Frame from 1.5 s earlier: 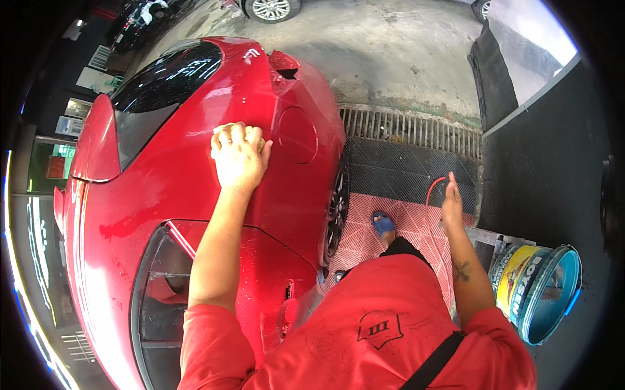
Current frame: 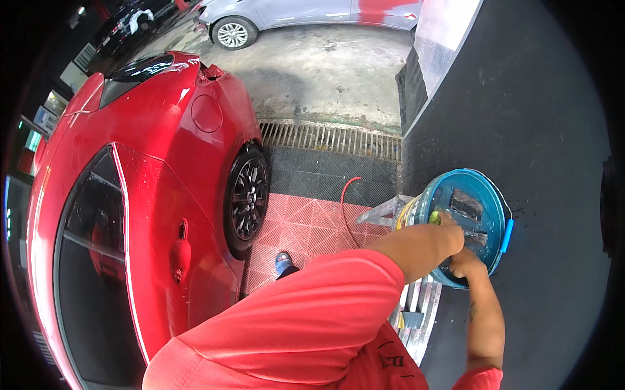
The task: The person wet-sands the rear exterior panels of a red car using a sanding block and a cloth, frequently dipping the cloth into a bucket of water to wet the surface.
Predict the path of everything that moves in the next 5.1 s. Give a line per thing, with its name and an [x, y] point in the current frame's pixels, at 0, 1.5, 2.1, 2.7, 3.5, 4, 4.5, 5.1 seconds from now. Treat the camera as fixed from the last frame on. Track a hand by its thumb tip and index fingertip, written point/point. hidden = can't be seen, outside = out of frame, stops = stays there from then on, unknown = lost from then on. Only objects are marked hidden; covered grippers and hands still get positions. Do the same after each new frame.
yellow cloth: [436, 218] [153, 136] [149, 139] [145, 143] stops
gray sanding block: hidden [203, 154] [191, 127] [176, 141] [193, 102] [186, 111] [199, 95] [203, 102]
left hand: [429, 253]/[441, 242] [146, 150]/[154, 132] [144, 153]/[154, 134] [142, 157]/[152, 137] [140, 167]/[152, 144] stops
right hand: [455, 268]/[454, 260] [199, 167]/[206, 156] [182, 143]/[195, 130] [172, 154]/[184, 138] [188, 117]/[199, 101] [187, 119]/[195, 101] [192, 105]/[204, 96] [194, 114]/[207, 105]

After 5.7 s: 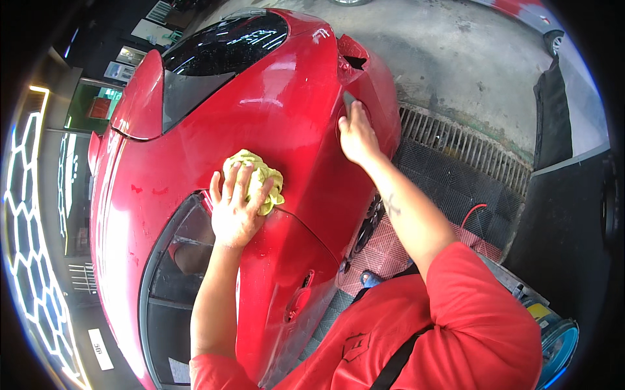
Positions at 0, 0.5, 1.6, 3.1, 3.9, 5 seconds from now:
gray sanding block: [350, 102] [342, 105] [351, 103] [336, 112] [366, 143] [367, 120]
right hand: [337, 120]/[352, 103] [335, 121]/[351, 105] [342, 118]/[354, 105] [329, 139]/[341, 112] [355, 156]/[368, 138] [359, 129]/[368, 106]

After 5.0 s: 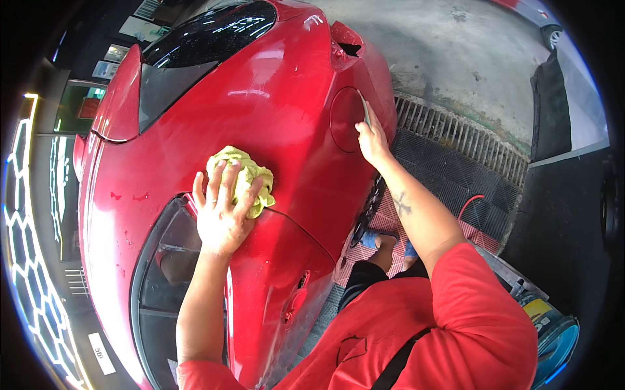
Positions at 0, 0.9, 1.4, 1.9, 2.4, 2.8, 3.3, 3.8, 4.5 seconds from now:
gray sanding block: [364, 108] [367, 120] [366, 131] [352, 94] [332, 146] [350, 133] [334, 156] [325, 112] [338, 124]
right hand: [355, 117]/[365, 93] [355, 137]/[368, 119] [356, 144]/[364, 120] [355, 105]/[353, 90] [329, 166]/[345, 144] [342, 146]/[357, 132] [338, 178]/[339, 146] [324, 146]/[332, 114] [331, 136]/[343, 114]

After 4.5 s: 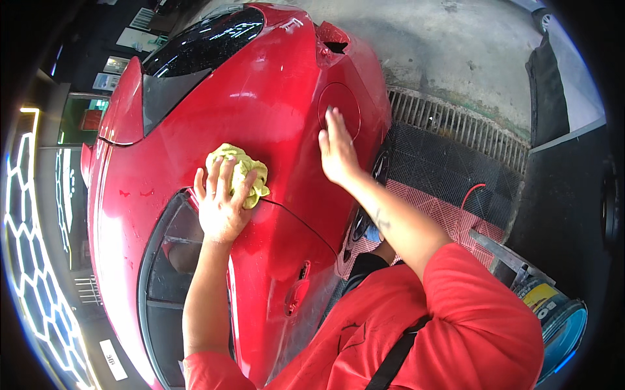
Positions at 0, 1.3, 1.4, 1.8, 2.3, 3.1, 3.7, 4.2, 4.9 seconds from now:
yellow cloth: [240, 174] [240, 174] [242, 170] [241, 176] [242, 175] [277, 147] [247, 223] [243, 226] [246, 230]
gray sanding block: [329, 119] hidden hidden hidden hidden [444, 245] [411, 217] [374, 209] [292, 191]
left hand: [243, 200]/[253, 170] [245, 197]/[256, 171] [245, 194]/[256, 169] [244, 206]/[254, 175] [244, 202]/[254, 173] [291, 158]/[286, 146] [265, 235]/[260, 231] [255, 224]/[245, 229] [258, 227]/[241, 231]
right hand: [323, 131]/[334, 109] [343, 101]/[350, 84] [339, 104]/[345, 83] [332, 112]/[344, 99] [324, 113]/[338, 94] [441, 245]/[447, 229] [407, 220]/[409, 204] [315, 192]/[305, 167] [301, 206]/[290, 187]

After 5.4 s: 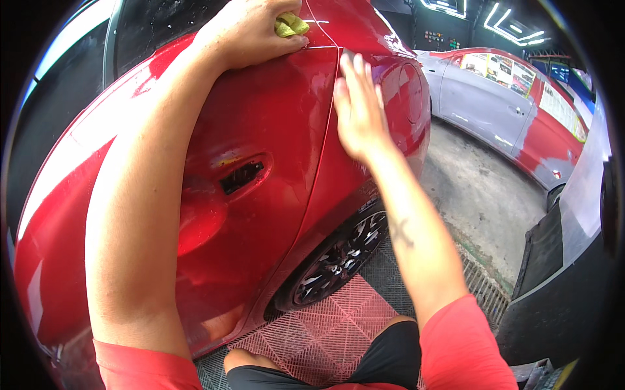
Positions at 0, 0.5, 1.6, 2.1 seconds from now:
gray sanding block: [348, 60] [344, 81] [323, 154] [336, 112]
left hand: [297, 42]/[285, 23] [296, 42]/[284, 21] [283, 36]/[273, 19] [292, 35]/[281, 16]
right hand: [332, 94]/[345, 64] [327, 117]/[340, 83] [312, 196]/[321, 151] [323, 145]/[335, 103]

